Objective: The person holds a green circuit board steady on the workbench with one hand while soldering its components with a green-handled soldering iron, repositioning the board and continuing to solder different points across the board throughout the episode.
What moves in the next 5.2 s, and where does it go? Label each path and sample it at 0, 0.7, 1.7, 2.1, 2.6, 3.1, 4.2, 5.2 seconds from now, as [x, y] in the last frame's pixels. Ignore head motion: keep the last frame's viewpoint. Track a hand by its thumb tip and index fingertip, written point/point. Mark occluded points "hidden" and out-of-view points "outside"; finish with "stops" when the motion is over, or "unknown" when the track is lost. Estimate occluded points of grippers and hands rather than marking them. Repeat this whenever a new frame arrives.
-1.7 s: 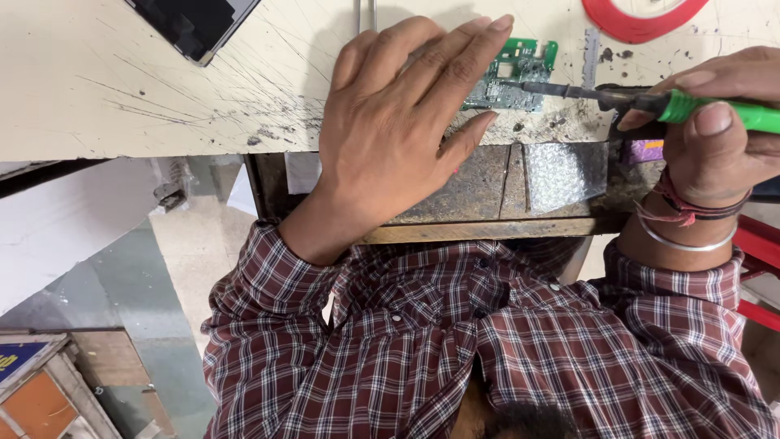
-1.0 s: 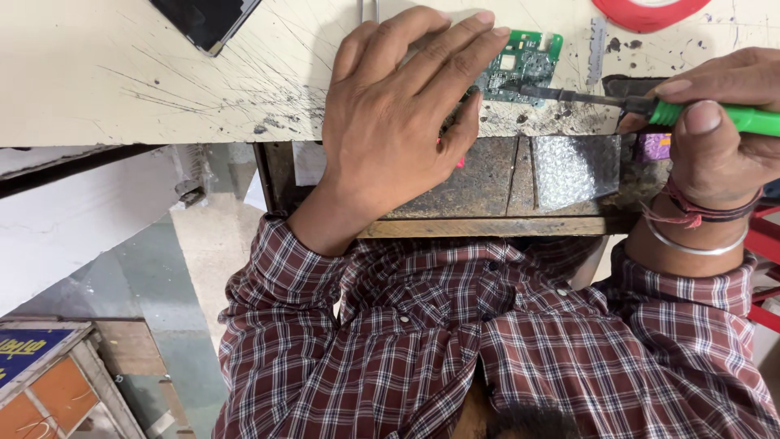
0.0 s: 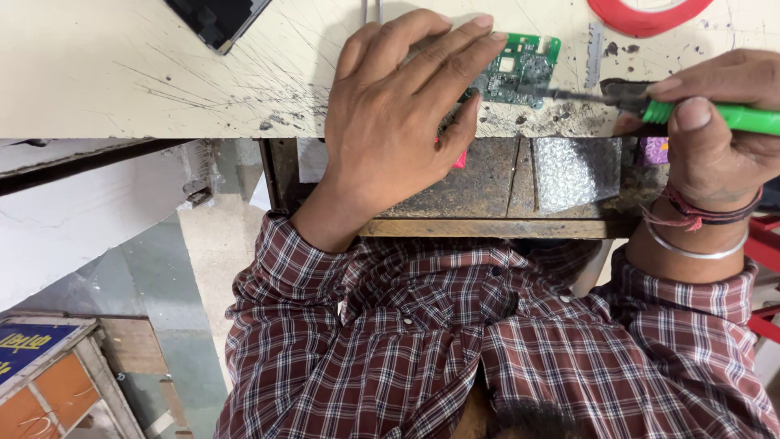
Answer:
green circuit board: [511, 69] [513, 64] [513, 73] [514, 78] [515, 87] [516, 89] [515, 96] [516, 106]
green-handled soldering iron: [685, 115] [693, 104] [698, 114] [704, 118] [705, 123] [708, 123] [706, 140] [709, 149]
left hand: [464, 93]/[483, 42] [465, 88]/[496, 30] [467, 98]/[495, 41] [469, 101]/[493, 47] [468, 109]/[487, 59] [471, 114]/[495, 58] [470, 118]/[494, 66] [473, 127]/[497, 76]
right hand: [703, 108]/[675, 103] [699, 90]/[678, 94] [700, 97]/[677, 93] [707, 98]/[681, 97] [711, 105]/[685, 103] [701, 106]/[681, 105] [707, 121]/[678, 118] [709, 133]/[678, 124]

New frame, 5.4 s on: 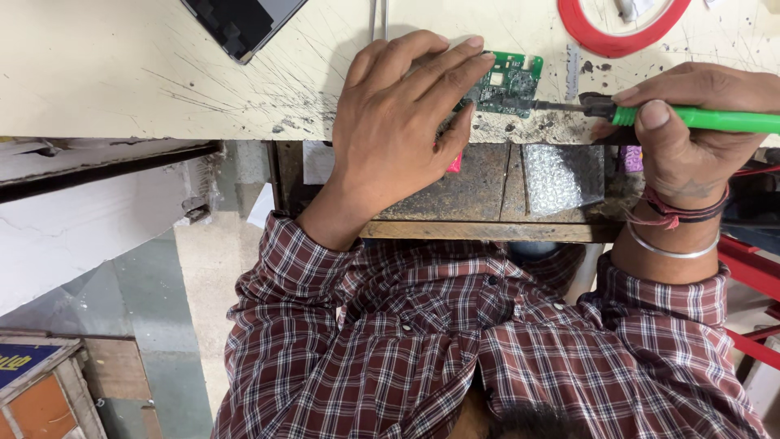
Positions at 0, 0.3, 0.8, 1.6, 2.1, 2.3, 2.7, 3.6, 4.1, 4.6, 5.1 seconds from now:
green circuit board: [497, 83] [497, 85] [496, 88] [496, 93] [497, 93] [496, 94] [496, 96] [497, 98] [496, 101] stops
green-handled soldering iron: [657, 117] [656, 120] [659, 121] [658, 124] [665, 123] [665, 125] [664, 128] [665, 130] [663, 134] stops
left hand: [465, 105]/[480, 57] [465, 106]/[479, 60] [460, 110]/[479, 63] [458, 114]/[478, 65] [464, 115]/[478, 68] [465, 116]/[478, 70] [466, 118]/[477, 71] [466, 120]/[477, 73] [467, 122]/[479, 75] stops
right hand: [652, 100]/[634, 96] [651, 101]/[634, 104] [657, 107]/[638, 106] [660, 107]/[644, 109] [660, 108]/[643, 109] [662, 112]/[642, 110] [659, 114]/[645, 114] [659, 118]/[644, 117] [658, 117]/[642, 115] [653, 118]/[633, 116] [655, 128]/[633, 119]

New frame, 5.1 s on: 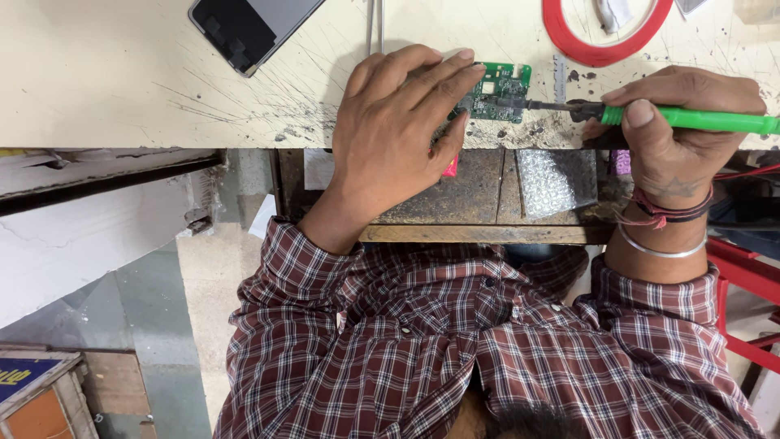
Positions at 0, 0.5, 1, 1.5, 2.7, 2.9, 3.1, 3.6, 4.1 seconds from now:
green-handled soldering iron: [645, 116] [640, 119] [634, 119] [632, 128] [635, 121] [636, 123] [635, 124] [644, 122] [676, 131]
left hand: [461, 112]/[471, 67] [445, 100]/[471, 56] [455, 117]/[475, 62] [460, 122]/[477, 64] [463, 122]/[481, 66] [463, 124]/[480, 67] [460, 125]/[481, 67] [463, 126]/[480, 72] [464, 131]/[475, 72]
right hand: [638, 108]/[618, 103] [604, 116]/[609, 103] [601, 113]/[607, 106] [604, 122]/[608, 112] [605, 115]/[616, 108] [611, 118]/[628, 101] [608, 116]/[612, 109] [620, 119]/[622, 114] [665, 116]/[657, 116]

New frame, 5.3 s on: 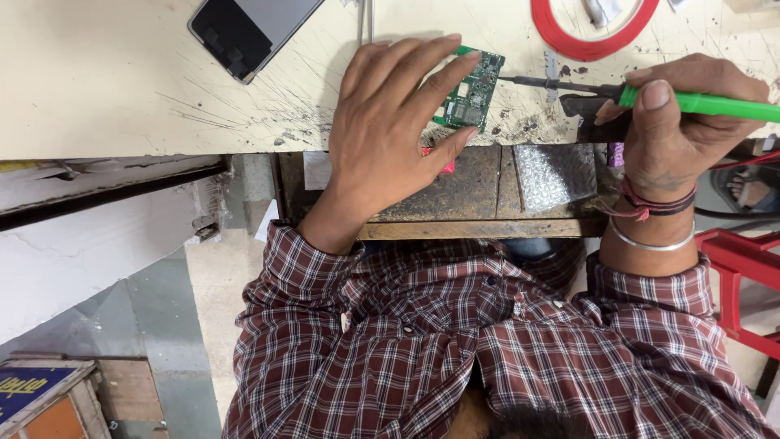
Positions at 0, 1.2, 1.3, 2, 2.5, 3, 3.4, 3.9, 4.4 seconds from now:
green circuit board: [468, 89] [431, 110] [433, 112] [469, 113] [469, 119] stops
green-handled soldering iron: [662, 100] [706, 92] [709, 93] [662, 134] [656, 132] stops
left hand: [469, 133]/[468, 59] [474, 134]/[454, 51] [472, 127]/[444, 37] [490, 149]/[480, 63] [492, 152]/[480, 67] [485, 152]/[483, 71] [492, 152]/[482, 73] stops
right hand: [656, 83]/[646, 87] [715, 82]/[697, 77] [716, 85]/[696, 80] [656, 124]/[648, 113] [648, 121]/[636, 117] [645, 118]/[631, 118] [649, 112]/[634, 117] [659, 115]/[652, 110] [655, 115]/[645, 115]

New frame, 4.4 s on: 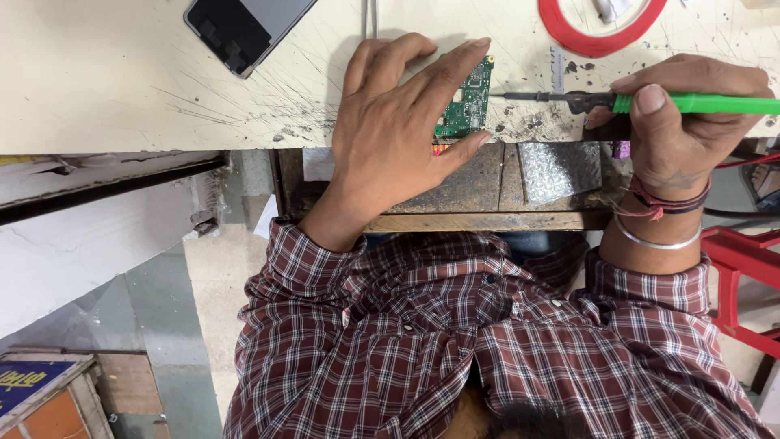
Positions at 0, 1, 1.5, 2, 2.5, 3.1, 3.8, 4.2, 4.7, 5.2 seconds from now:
right hand: [649, 89]/[640, 91] [626, 91]/[612, 91] [634, 87]/[614, 91] [643, 80]/[627, 85] [639, 80]/[620, 86] [637, 82]/[618, 84] [638, 74]/[620, 82] stops

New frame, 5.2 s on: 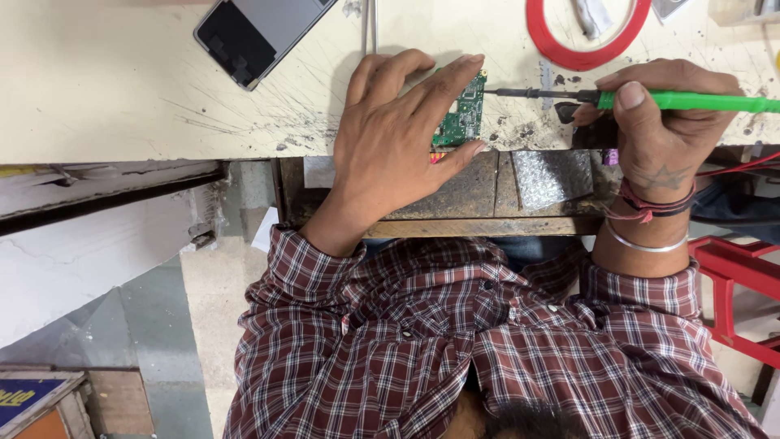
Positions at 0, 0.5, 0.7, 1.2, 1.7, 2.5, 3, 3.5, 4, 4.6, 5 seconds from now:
green circuit board: [457, 109] [458, 117] [461, 119] [455, 112] [441, 122] [432, 141] [458, 127] [460, 114] [488, 41] [482, 50] [481, 47]
green-handled soldering iron: [637, 100] [652, 103] [665, 102] [670, 89] [645, 96] [628, 92] [637, 92] [682, 47] outside [699, 86] [662, 83]
left hand: [478, 143]/[474, 58] [482, 152]/[476, 62] [485, 156]/[480, 61] [472, 154]/[467, 57] [462, 164]/[459, 75] [453, 161]/[446, 96] [457, 139]/[458, 97] [454, 156]/[472, 54] [471, 85]/outside [451, 100]/outside [445, 93]/outside
right hand: [632, 84]/[614, 92] [640, 88]/[618, 96] [656, 87]/[630, 94] [667, 76]/[647, 68] [633, 89]/[618, 73] [618, 90]/[607, 77] [632, 85]/[619, 78] [694, 29]/[661, 31] outside [656, 69]/[657, 59] [640, 77]/[648, 70]

